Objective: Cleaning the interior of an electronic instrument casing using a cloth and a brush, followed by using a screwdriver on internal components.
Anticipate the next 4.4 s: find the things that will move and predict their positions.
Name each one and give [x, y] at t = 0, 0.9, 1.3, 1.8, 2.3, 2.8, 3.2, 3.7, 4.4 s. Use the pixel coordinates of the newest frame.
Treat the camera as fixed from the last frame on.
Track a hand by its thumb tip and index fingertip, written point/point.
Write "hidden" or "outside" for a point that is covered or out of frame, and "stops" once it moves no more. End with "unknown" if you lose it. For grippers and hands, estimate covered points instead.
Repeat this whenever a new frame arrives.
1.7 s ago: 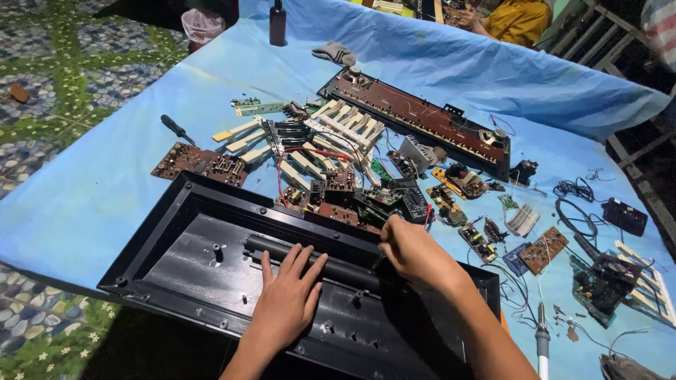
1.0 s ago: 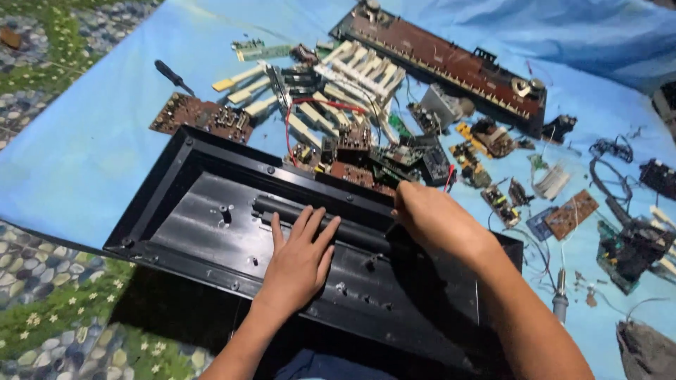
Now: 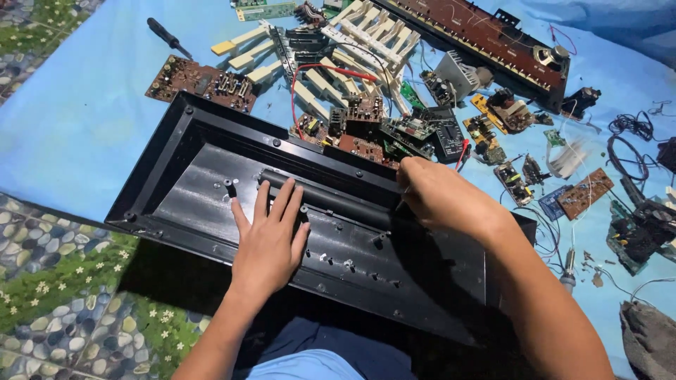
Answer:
left hand: [306, 224]/[300, 190] [301, 220]/[299, 208] [300, 221]/[297, 210] [300, 221]/[298, 211] stops

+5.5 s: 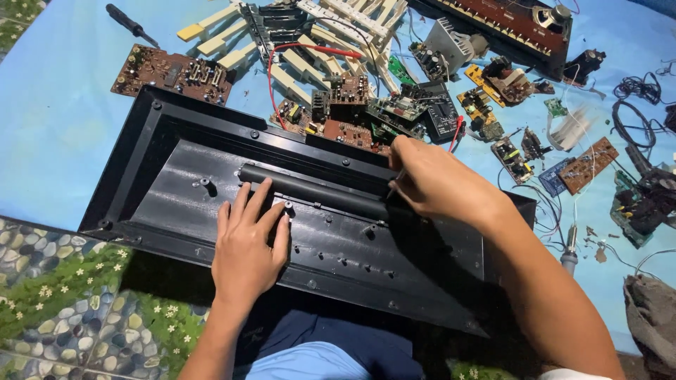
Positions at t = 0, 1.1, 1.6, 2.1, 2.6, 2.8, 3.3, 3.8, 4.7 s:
left hand: [286, 216]/[284, 206] [305, 218]/[305, 184] [344, 212]/[346, 189] [332, 210]/[353, 192] stops

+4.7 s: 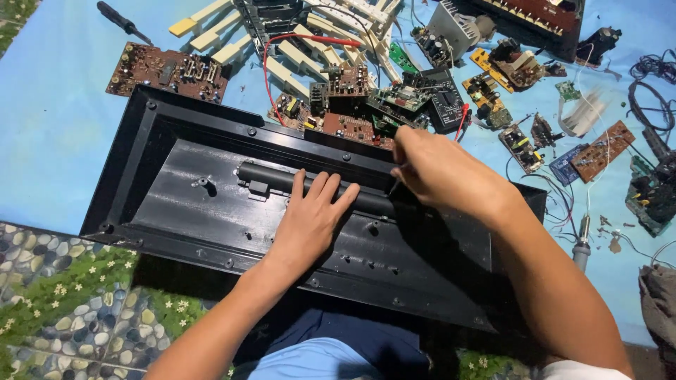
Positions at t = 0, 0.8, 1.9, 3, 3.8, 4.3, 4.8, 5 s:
small screwdriver with brown handle: [402, 173] [402, 172] [401, 166] [413, 160] [430, 161] [425, 162] [415, 165] [415, 164]
right hand: [402, 171]/[406, 156] [399, 167]/[404, 150] [399, 173]/[404, 152] [410, 178]/[411, 153] [417, 171]/[432, 140] [422, 165]/[425, 130] [408, 169]/[410, 135] [407, 169]/[410, 136]

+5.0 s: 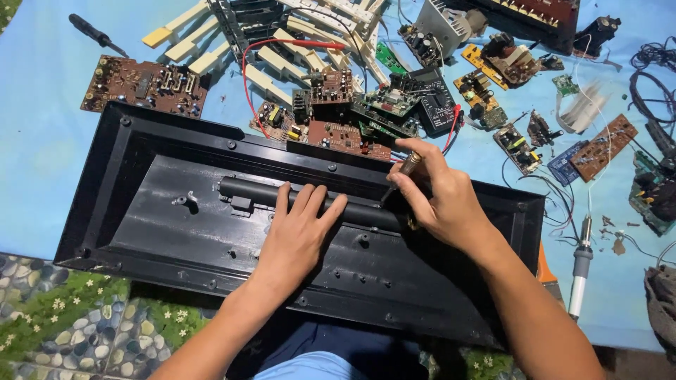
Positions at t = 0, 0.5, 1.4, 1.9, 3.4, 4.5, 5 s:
small screwdriver with brown handle: [405, 172] [402, 172] [403, 178] [400, 179] [418, 187] [445, 196] [425, 193]
right hand: [396, 177]/[397, 142] [395, 174]/[395, 143] [403, 164]/[400, 146] [399, 171]/[415, 157] [392, 197]/[381, 196] [386, 195]/[386, 199] [404, 192]/[387, 175]

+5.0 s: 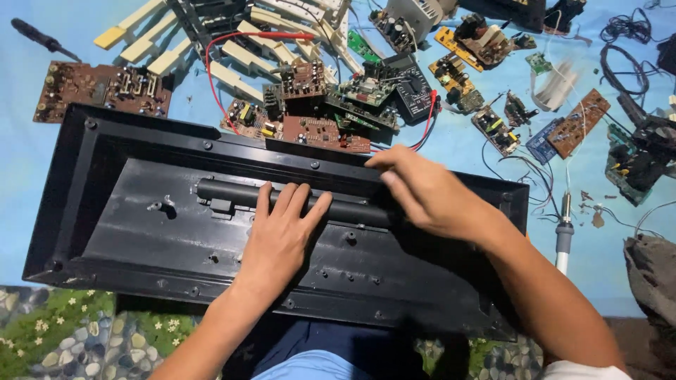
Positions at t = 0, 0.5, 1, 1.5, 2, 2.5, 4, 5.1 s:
small screwdriver with brown handle: [407, 179] [399, 177] [388, 178] stops
left hand: [300, 217]/[327, 193] [342, 223]/[366, 201] [351, 222]/[359, 206] [353, 219]/[361, 204] [352, 219]/[361, 204] [353, 219]/[362, 203] stops
right hand: [386, 180]/[368, 164] [395, 159]/[387, 146] [382, 162]/[375, 153] [381, 166]/[381, 144] [378, 170]/[380, 148] [382, 175]/[383, 156] [381, 181]/[388, 164] [382, 189]/[382, 157]

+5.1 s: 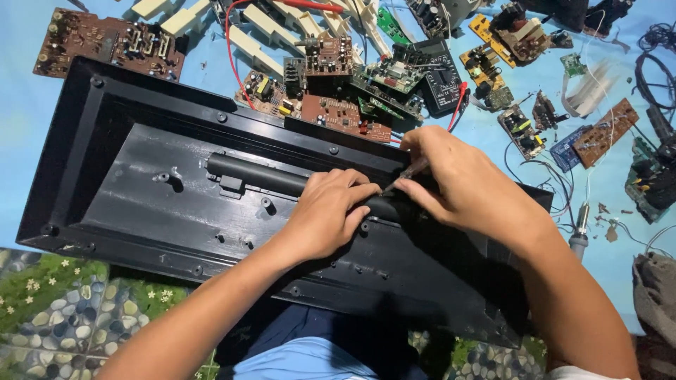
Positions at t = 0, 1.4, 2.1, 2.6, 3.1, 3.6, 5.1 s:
small screwdriver with brown handle: [411, 171] [402, 159] [406, 151] [407, 150] [407, 155] [411, 153] [438, 179]
left hand: [364, 210]/[376, 191] [377, 196]/[371, 178] [380, 191]/[375, 171] [378, 185]/[373, 168] [379, 185]/[374, 168] [378, 186]/[373, 168] [385, 203]/[380, 180]
right hand: [405, 185]/[410, 151] [395, 166]/[401, 141] [402, 154]/[407, 134] [403, 156]/[410, 134] [400, 165]/[406, 143] [409, 159]/[411, 136] [396, 180]/[393, 179]

